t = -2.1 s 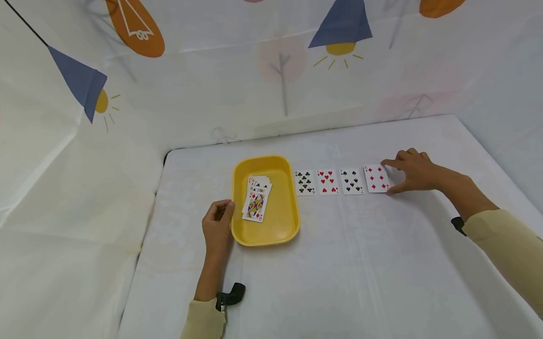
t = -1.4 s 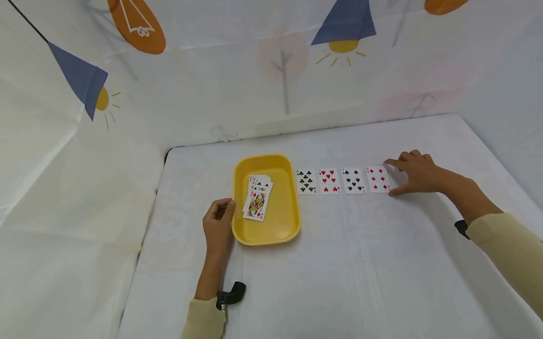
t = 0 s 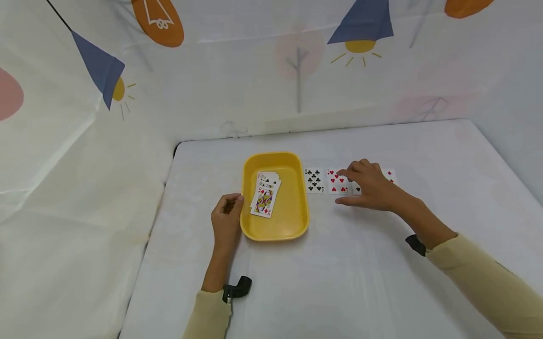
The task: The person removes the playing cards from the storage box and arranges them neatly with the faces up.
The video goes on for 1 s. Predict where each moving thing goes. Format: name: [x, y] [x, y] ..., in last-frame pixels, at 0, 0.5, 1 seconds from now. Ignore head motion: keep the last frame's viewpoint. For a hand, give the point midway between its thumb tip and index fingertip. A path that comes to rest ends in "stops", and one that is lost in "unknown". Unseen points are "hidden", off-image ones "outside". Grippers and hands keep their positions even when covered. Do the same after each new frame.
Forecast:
right hand: [340, 190] [309, 197] [290, 204]

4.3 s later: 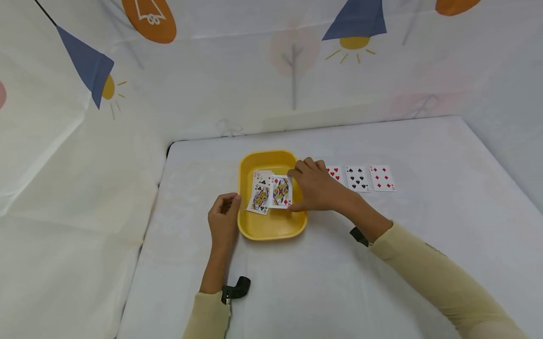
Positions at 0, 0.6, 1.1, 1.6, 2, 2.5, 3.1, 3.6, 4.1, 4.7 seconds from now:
queen of diamonds card: hidden [301, 183] [321, 182] [338, 181] [355, 181] [373, 178] [394, 175] [403, 175] stops

